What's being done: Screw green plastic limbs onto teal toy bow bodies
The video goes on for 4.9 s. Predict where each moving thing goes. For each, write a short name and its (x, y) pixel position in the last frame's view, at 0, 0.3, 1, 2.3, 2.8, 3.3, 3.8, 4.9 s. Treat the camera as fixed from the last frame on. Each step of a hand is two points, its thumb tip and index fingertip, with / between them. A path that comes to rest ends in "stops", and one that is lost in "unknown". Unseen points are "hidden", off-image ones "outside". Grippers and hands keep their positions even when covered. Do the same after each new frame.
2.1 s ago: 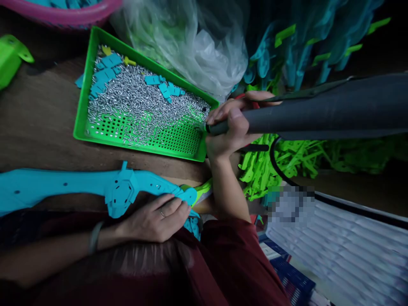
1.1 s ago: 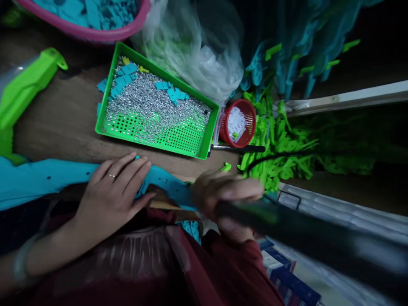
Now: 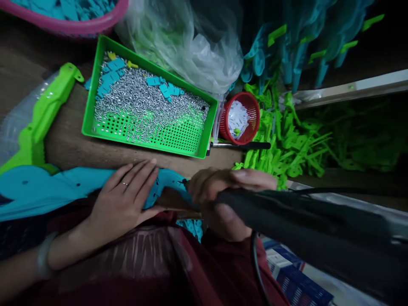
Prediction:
teal toy bow with green limbs: (133, 183) (131, 184) (148, 185) (61, 246) (156, 206) (165, 202) (167, 204) (169, 198)
gray electric screwdriver: (306, 229) (305, 208) (303, 152) hidden outside stops
left hand: (164, 204)/(162, 172) (164, 205)/(160, 173) (17, 212)/(11, 200) (44, 247)/(67, 235) (48, 227)/(79, 204) (57, 222)/(77, 205) (57, 222)/(79, 205) (52, 216)/(79, 201)

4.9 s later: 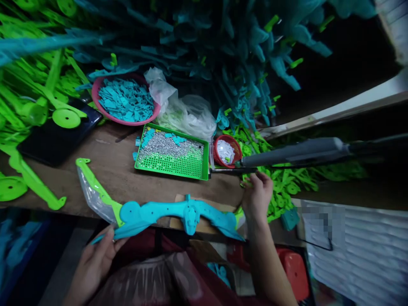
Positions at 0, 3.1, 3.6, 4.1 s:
gray electric screwdriver: (293, 154) (225, 172) (169, 231) (207, 143)
left hand: (114, 225)/(123, 219) (116, 237)/(124, 232) stops
right hand: (256, 172)/(259, 172) (186, 165)/(196, 151) (144, 234)/(150, 212) (172, 158)/(176, 149)

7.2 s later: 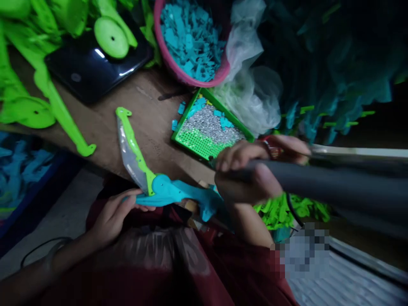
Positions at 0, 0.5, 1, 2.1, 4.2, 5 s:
teal toy bow with green limbs: (208, 202) (166, 193) (187, 218) (229, 221) (199, 216) (200, 212)
small black-handled hammer: (266, 178) (266, 178) (266, 178) (266, 178) (249, 210) (147, 165)
left hand: (135, 196)/(147, 193) (133, 198)/(147, 200) (121, 193)/(134, 198) (220, 224)/(225, 205) (182, 215)/(187, 201) (186, 210)/(188, 205)
right hand: (249, 169)/(270, 149) (122, 272)/(115, 265) (219, 253)/(235, 201) (265, 255)/(275, 257) (257, 221)/(254, 217) (136, 181)/(112, 163)

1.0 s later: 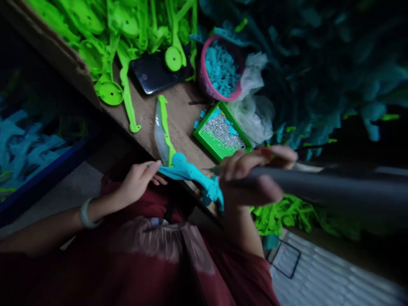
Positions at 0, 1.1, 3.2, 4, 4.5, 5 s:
teal toy bow with green limbs: (209, 187) (236, 201) (212, 196) (210, 196) (207, 203) (208, 205)
gray electric screwdriver: (325, 187) outside stops
small black-handled hammer: (259, 180) (259, 180) (249, 199) (183, 143) (189, 169) (201, 183)
left hand: (159, 162)/(163, 173) (228, 203)/(232, 189) (197, 195)/(201, 184) (198, 194)/(200, 191) (196, 196)/(202, 193) (195, 202)/(202, 195)
right hand: (251, 178)/(259, 153) (261, 237)/(269, 235) (255, 208)/(256, 197) (178, 151)/(165, 134) (191, 175)/(177, 161) (202, 188)/(188, 173)

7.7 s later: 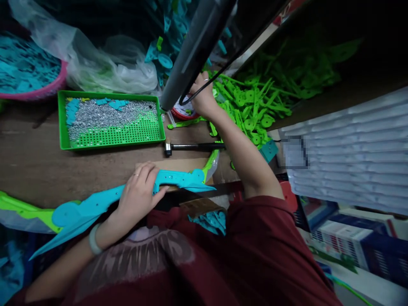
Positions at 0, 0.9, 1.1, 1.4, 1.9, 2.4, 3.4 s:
teal toy bow with green limbs: (147, 180) (152, 183) (151, 184) (151, 188) (135, 227) (129, 254) (77, 252)
flat cardboard piece: (177, 167) (177, 167) (177, 167) (177, 167) (175, 178) stops
left hand: (165, 185)/(160, 170) (164, 185)/(160, 172) (165, 185)/(160, 173) (152, 201)/(151, 177) (143, 205)/(142, 188) (126, 251)/(133, 238) (114, 275)/(119, 267)
right hand: (191, 86)/(189, 92) (182, 180)/(179, 182) (181, 181)/(177, 184) (185, 184)/(179, 175) (191, 192)/(190, 182) (201, 218)/(194, 206) (179, 222)/(179, 208)

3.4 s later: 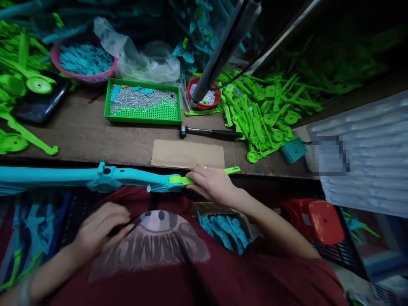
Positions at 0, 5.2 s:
left hand: (127, 215)/(131, 210) (180, 190)/(179, 186)
right hand: (186, 185)/(188, 177) (287, 298)/(296, 295)

